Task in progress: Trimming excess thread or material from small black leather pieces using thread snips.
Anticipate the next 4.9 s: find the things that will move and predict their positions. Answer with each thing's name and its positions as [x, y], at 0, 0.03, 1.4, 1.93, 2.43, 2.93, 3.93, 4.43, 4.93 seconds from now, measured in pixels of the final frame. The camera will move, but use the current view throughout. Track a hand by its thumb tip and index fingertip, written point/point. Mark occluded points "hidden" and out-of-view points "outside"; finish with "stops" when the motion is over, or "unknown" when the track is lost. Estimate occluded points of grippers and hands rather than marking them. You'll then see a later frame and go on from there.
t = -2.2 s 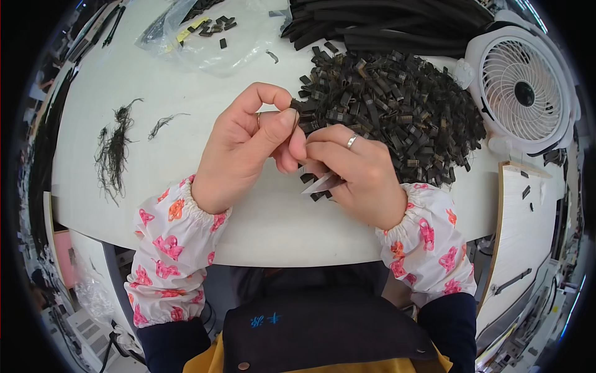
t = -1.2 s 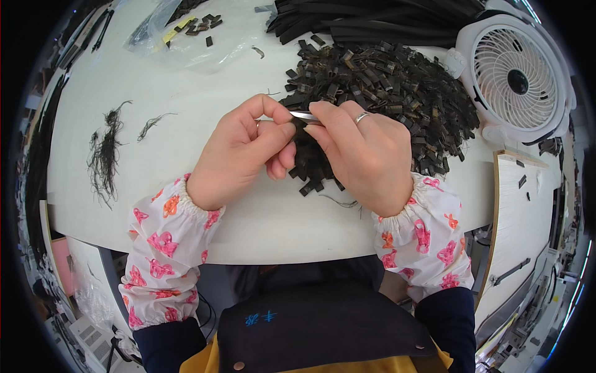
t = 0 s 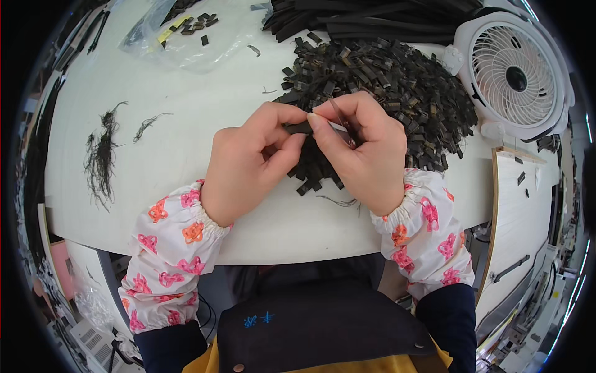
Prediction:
red-handled thread snips: [346, 125] [346, 125] [351, 99] [329, 103] [338, 97] [340, 103] [319, 139] [337, 107] [313, 109]
small black leather piece: hidden hidden hidden hidden hidden [282, 108] [244, 92] [276, 103] [280, 104]
left hand: [293, 134]/[296, 122] [294, 133]/[296, 120] [209, 67]/[212, 56] [228, 115]/[239, 101] [222, 118]/[235, 100] [274, 115]/[268, 106] [238, 102]/[239, 95] [266, 103]/[268, 105] [272, 106]/[272, 108]
right hand: [310, 122]/[320, 113] [309, 123]/[319, 112] [324, 108]/[343, 83] [316, 114]/[327, 90] [322, 106]/[331, 86] [295, 117]/[310, 80] [298, 127]/[294, 116] [299, 120]/[319, 84] [307, 114]/[307, 82]

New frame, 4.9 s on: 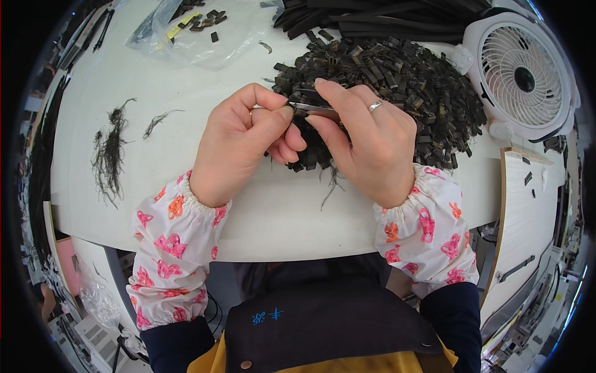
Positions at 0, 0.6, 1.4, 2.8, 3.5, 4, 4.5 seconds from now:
red-handled thread snips: [326, 110] [316, 105] [331, 110] [384, 179] stops
left hand: [285, 106]/[285, 109] [290, 112]/[290, 115] [285, 109]/[296, 114] [258, 362]/[272, 349] outside/[282, 369] [281, 359]/[288, 355] [298, 360]/[313, 350]
right hand: [320, 115]/[321, 83] [320, 123]/[319, 92] [314, 119]/[328, 90] outside [351, 322]/[349, 322] [352, 307]/[343, 309] [348, 310]/[346, 309]

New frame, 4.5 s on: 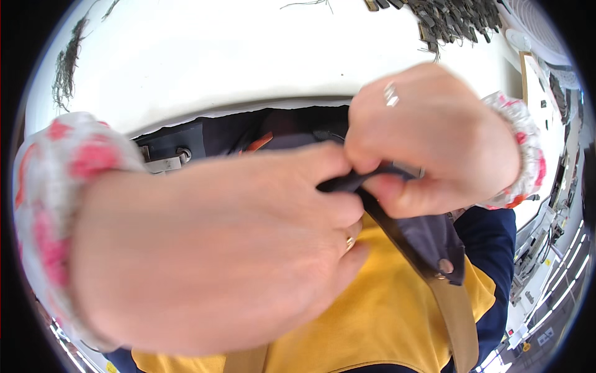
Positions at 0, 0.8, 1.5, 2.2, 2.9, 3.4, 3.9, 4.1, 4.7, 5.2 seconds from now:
left hand: [287, 278]/[311, 260] [270, 265]/[271, 250] [258, 327]/[270, 316] [233, 295]/[248, 278] [288, 289]/[303, 267] outside outside outside outside outside
right hand: [371, 176]/[371, 166] [361, 185]/[360, 179] [363, 197]/[360, 189] [351, 209]/[349, 202] [390, 14]/[383, 1] outside outside outside outside outside

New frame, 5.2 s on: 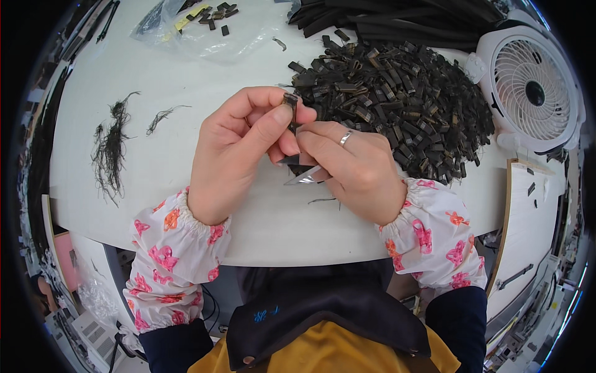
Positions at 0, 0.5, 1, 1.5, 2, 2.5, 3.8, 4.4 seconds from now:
red-handled thread snips: [315, 172] [325, 114] [336, 126] [357, 137] [337, 117] [348, 102] [349, 166] [324, 182]
small black leather piece: [290, 100] [289, 110] [303, 124] [315, 141] [300, 110] [302, 107] [238, 23] [238, 23]
small black leather piece: hidden hidden hidden hidden hidden hidden [295, 160] [299, 115]
left hand: [277, 103]/[288, 101] [284, 113]/[291, 122] [298, 127]/[303, 133] [312, 142]/[322, 140] [290, 116]/[299, 118] [286, 107]/[291, 104] [284, 169]/[283, 161] [284, 116]/[290, 111]
right hand: [315, 157]/[306, 143] [333, 128]/[326, 88] [332, 138]/[322, 99] [335, 137]/[332, 123] [335, 126]/[337, 93] [335, 114]/[347, 91] [334, 151]/[324, 142] [321, 164]/[318, 156]

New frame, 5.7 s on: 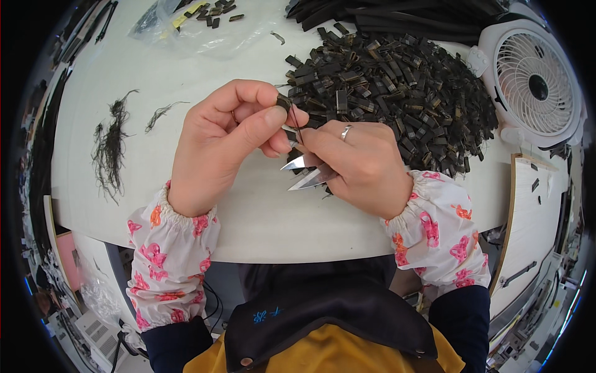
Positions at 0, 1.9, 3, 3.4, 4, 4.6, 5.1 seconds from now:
red-handled thread snips: [319, 171] [339, 120] [355, 113] [351, 126] [345, 145] [364, 111] [331, 106]
small black leather piece: [283, 102] [297, 115] hidden hidden hidden hidden hidden
small black leather piece: hidden hidden hidden [261, 116] [290, 144] [300, 99] [305, 108]
left hand: [274, 110]/[278, 103] [288, 122]/[291, 128] [246, 84]/[251, 69] [252, 125]/[256, 114] [272, 153]/[270, 141] [289, 103]/[294, 105] [293, 108]/[297, 111]
right hand: [315, 160]/[316, 152] [326, 132]/[333, 97] [327, 127]/[347, 94] [320, 142]/[331, 105] [321, 135]/[325, 125] [327, 117]/[339, 74] [326, 118]/[327, 89]

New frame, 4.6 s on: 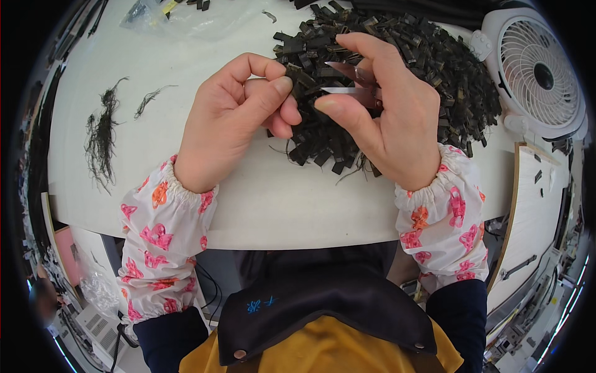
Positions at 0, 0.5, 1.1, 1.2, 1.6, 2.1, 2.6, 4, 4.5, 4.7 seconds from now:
red-handled thread snips: [361, 86] [325, 80] [347, 110] [351, 101] [349, 75] [320, 76] [354, 71] [329, 134] [372, 81] [347, 75]
small black leather piece: [292, 75] [297, 84] [306, 98] [302, 92] [290, 74] [295, 81] hidden hidden hidden hidden
small black leather piece: hidden hidden hidden hidden hidden hidden hidden [274, 69] [296, 71] [295, 72]
left hand: [280, 78]/[286, 81] [284, 84]/[289, 88] [296, 99]/[306, 96] [295, 95]/[305, 86] [284, 85]/[293, 88] [284, 81]/[291, 91] [207, 6]/outside [265, 78]/[268, 69] [285, 74]/[288, 75] [287, 77]/[289, 77]
right hand: [321, 93]/[334, 46] [320, 95]/[320, 62] [324, 107]/[314, 86] [325, 95]/[321, 79] [325, 81]/[331, 52] [325, 93]/[321, 58] [332, 76]/[346, 46] [317, 121]/[313, 112] [330, 90]/[344, 52] [332, 84]/[339, 50]

